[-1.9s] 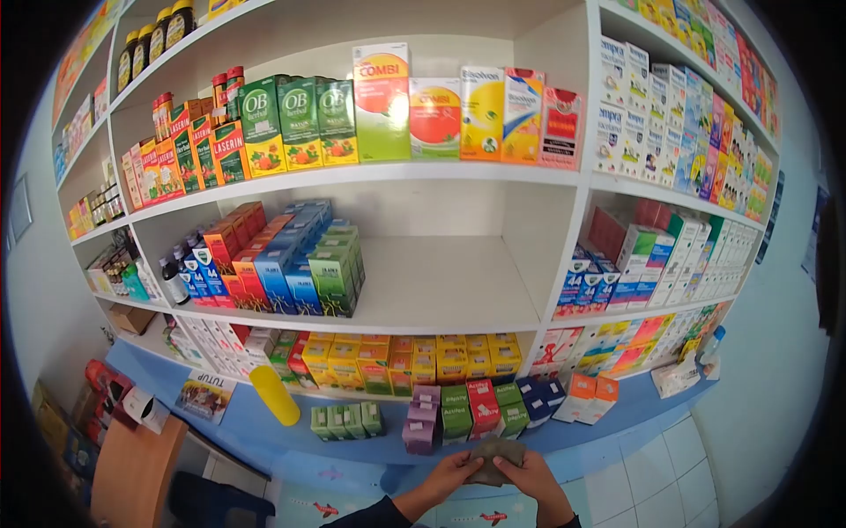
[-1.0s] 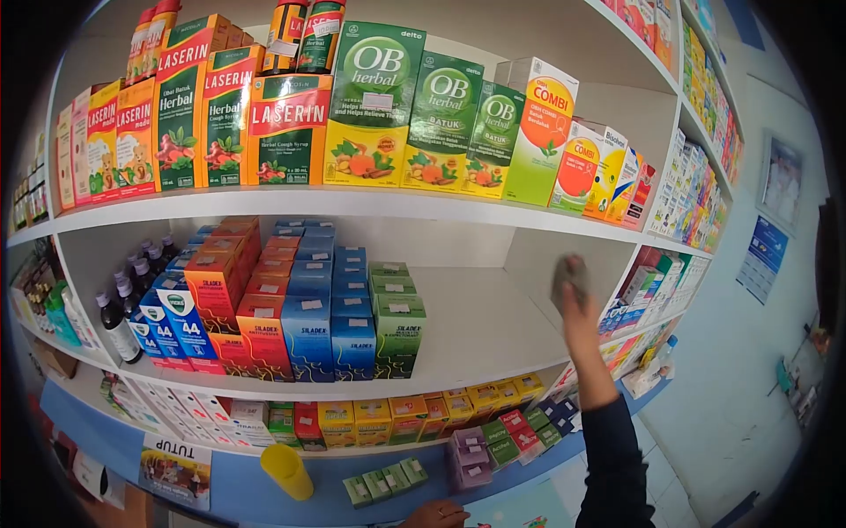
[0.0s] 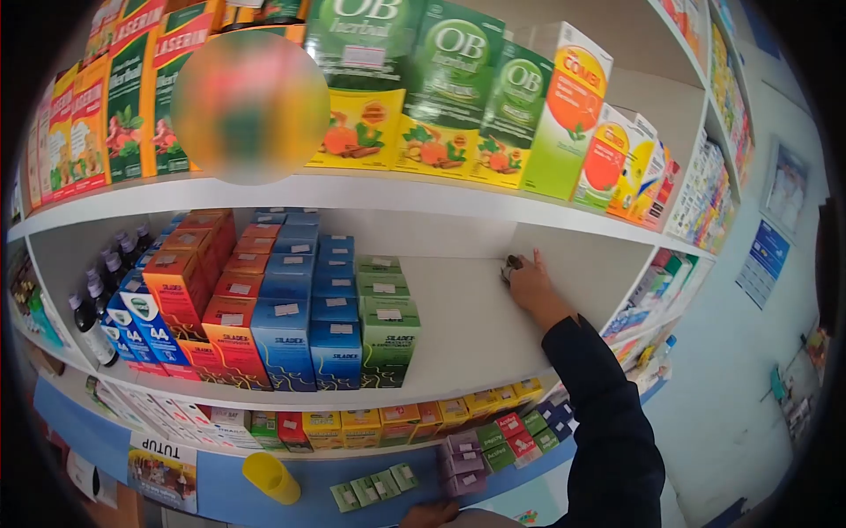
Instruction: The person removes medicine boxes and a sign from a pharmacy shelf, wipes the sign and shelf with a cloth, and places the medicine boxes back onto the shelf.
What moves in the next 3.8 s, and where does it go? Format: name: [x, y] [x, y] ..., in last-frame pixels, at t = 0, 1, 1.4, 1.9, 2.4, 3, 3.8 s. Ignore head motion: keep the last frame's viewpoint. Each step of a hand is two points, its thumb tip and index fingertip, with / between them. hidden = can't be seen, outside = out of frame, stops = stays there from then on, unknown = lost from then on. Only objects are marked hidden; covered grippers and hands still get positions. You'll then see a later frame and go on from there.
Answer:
grey cloth: [510, 269] [491, 265] [533, 349] [545, 251] [482, 323] [543, 351] [512, 241]
left hand: [456, 515]/[457, 507] [446, 512]/[452, 506] outside [461, 521]/[455, 518] [458, 521]/[453, 517] [460, 522]/[454, 518] [455, 507]/[450, 503]
right hand: [517, 281]/[518, 278] [500, 265]/[488, 252] [547, 357]/[524, 339] [561, 263]/[550, 246] [498, 345]/[482, 316] [549, 377]/[552, 347] [518, 252]/[517, 240]

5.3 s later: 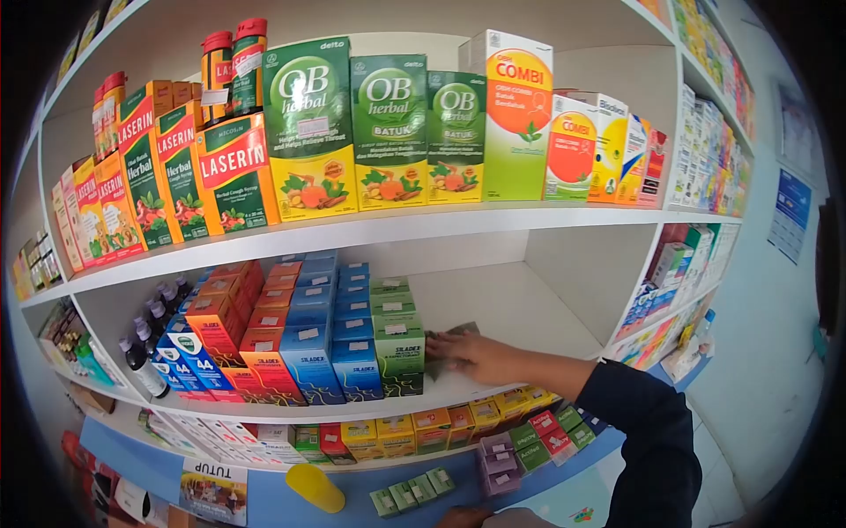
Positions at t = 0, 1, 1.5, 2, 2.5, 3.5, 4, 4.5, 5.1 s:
grey cloth: [451, 347] [416, 492] [429, 487] [469, 461] [495, 407] [508, 390] [507, 451] [459, 477] [406, 417]
bunch of green Siladex boxes: [398, 338] [400, 339] [452, 340] [531, 299] [552, 323] [547, 283] [506, 260] [516, 251] [516, 251]
left hand: [483, 511]/[484, 514] [394, 478]/[426, 466] [407, 480]/[414, 460] [451, 458]/[440, 431] [473, 417]/[463, 383] [485, 389]/[490, 363] [482, 446]/[486, 420] [430, 475]/[434, 444] [390, 422]/[368, 391]
right hand: [448, 367]/[427, 348] [400, 366]/[417, 258] [445, 391]/[467, 316] [564, 281]/[527, 273] [540, 379]/[575, 292] [540, 313]/[578, 224] [497, 259]/[535, 226] [387, 307]/[394, 262] [355, 264]/[353, 268]

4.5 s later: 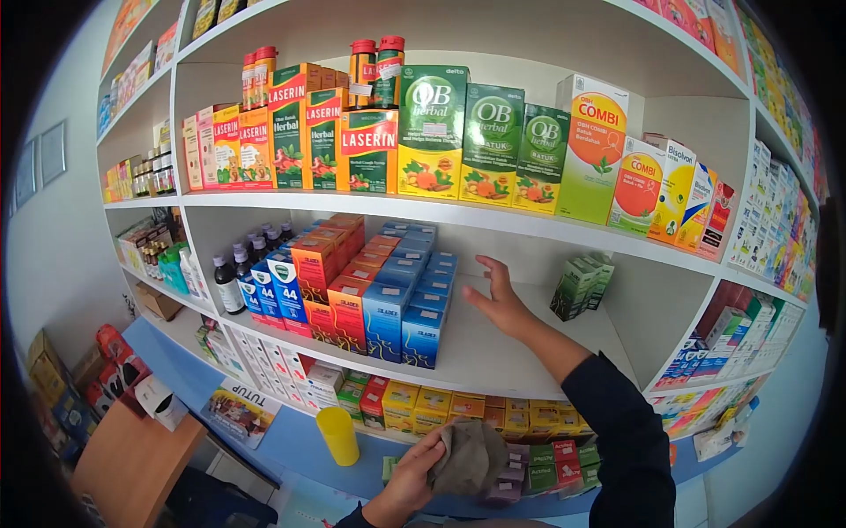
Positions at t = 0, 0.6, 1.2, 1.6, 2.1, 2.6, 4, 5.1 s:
grey cloth: [468, 457] [446, 385] [548, 403] [555, 410] [550, 415] [566, 407] [467, 277] [494, 361]
row of small blue Siladex boxes: [430, 310] [433, 307] [533, 323] [542, 330] [543, 337] [557, 334] [556, 326] [556, 326]
left hand: [445, 444]/[460, 421] [431, 384]/[423, 355] [536, 407]/[531, 373] [542, 412]/[537, 380] [526, 406]/[522, 377] [546, 397]/[542, 371] [243, 424]/[238, 410] [308, 498]/[309, 489]
right hand: [463, 292]/[479, 257] [446, 252]/[444, 256] [536, 260]/[530, 264] [541, 266]/[536, 274] [513, 288]/[520, 281] [524, 285]/[523, 273] [468, 287]/[466, 284] [487, 393]/[484, 370]

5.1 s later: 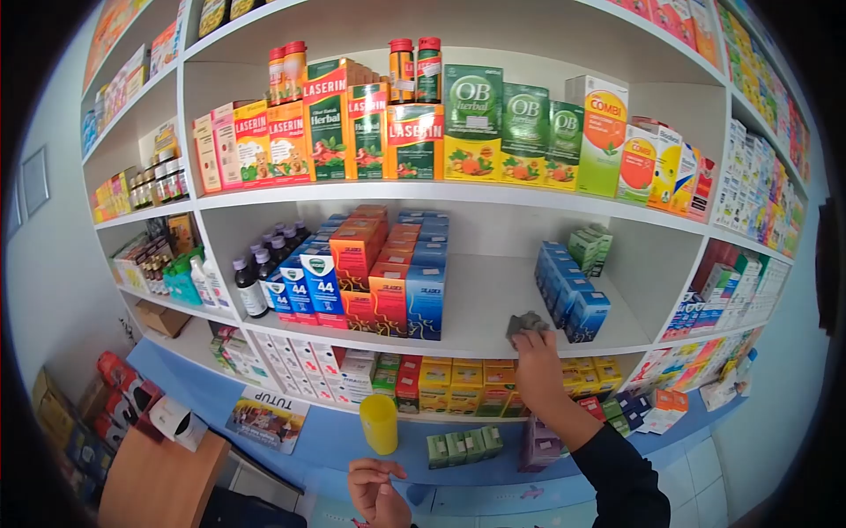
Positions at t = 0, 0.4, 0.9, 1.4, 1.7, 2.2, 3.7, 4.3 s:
grey cloth: [526, 326] [456, 335] [463, 384] [479, 415] [490, 433] [552, 472] [470, 332] [498, 227]
left hand: [389, 481]/[388, 472] [392, 454]/[388, 439] [457, 401]/[462, 384] [447, 396]/[451, 396] [468, 415]/[475, 407] [525, 473]/[514, 452] [427, 471]/[423, 465] [437, 448]/[433, 440]
right hand: [523, 356]/[518, 335] [472, 358]/[454, 346] [491, 378]/[478, 370] [513, 405]/[503, 413] [529, 407]/[513, 401] [579, 467]/[585, 459] [473, 349]/[468, 320] [502, 232]/[503, 229]

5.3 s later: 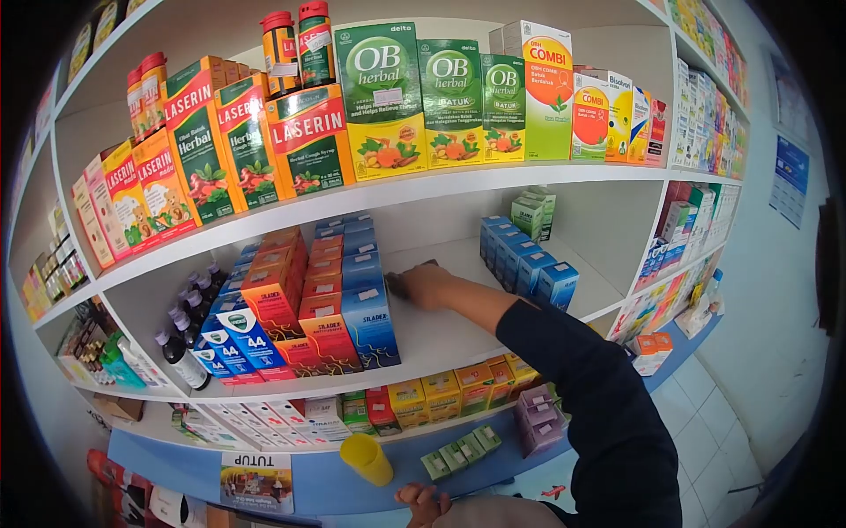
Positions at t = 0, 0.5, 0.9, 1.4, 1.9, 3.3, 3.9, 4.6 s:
grey cloth: [402, 282] [428, 333] [409, 444] [413, 459] [408, 464] [421, 462] [408, 473] [413, 450]
bunch of large blue Siladex boxes: [369, 315] [369, 315] [369, 315] [371, 314] [390, 313] [500, 288] [506, 292] [493, 292]
left hand: [442, 489]/[434, 485] [443, 493]/[429, 484] [445, 454]/[384, 436] [404, 458]/[387, 452] [404, 460]/[386, 454] [420, 461]/[396, 458] [406, 471]/[378, 470] [417, 452]/[376, 442]
right hand: [408, 291]/[407, 290] [453, 363]/[414, 365] [431, 453]/[389, 435] [374, 349]/[367, 268] [391, 350]/[391, 280] [505, 300]/[476, 264] [465, 250]/[461, 221] [479, 254]/[475, 224]

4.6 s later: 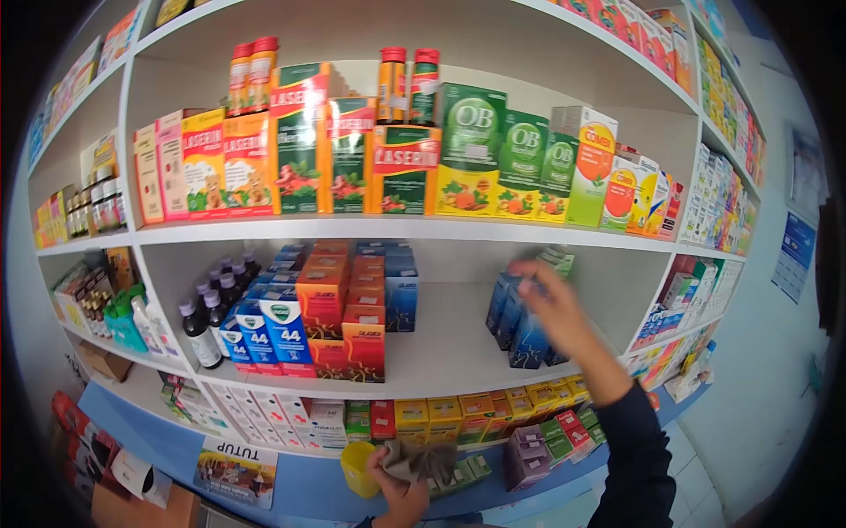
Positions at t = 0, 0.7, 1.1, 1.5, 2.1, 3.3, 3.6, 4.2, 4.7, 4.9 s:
grey cloth: [420, 461] hidden hidden hidden hidden hidden hidden [453, 397] [399, 438] [394, 438]
bunch of large blue Siladex boxes: [521, 327] [530, 321] [533, 320] [537, 322] [536, 322] [533, 321] [537, 320] [523, 341] stops
left hand: [422, 463]/[387, 449] [536, 335]/[497, 267] [539, 334]/[502, 266] [537, 333]/[506, 276] [536, 334]/[506, 278] [545, 337]/[502, 275] [558, 350]/[500, 295] [442, 401]/[468, 378] [395, 447]/[426, 422] [379, 441]/[400, 415]
right hand: [516, 293]/[514, 269] [553, 240]/[546, 235] [530, 261]/[523, 253] [537, 283]/[524, 276] [541, 289]/[528, 284] [556, 264]/[550, 259] [569, 267]/[562, 259] [411, 313]/[413, 245] [401, 310]/[396, 234] [401, 311]/[389, 242]

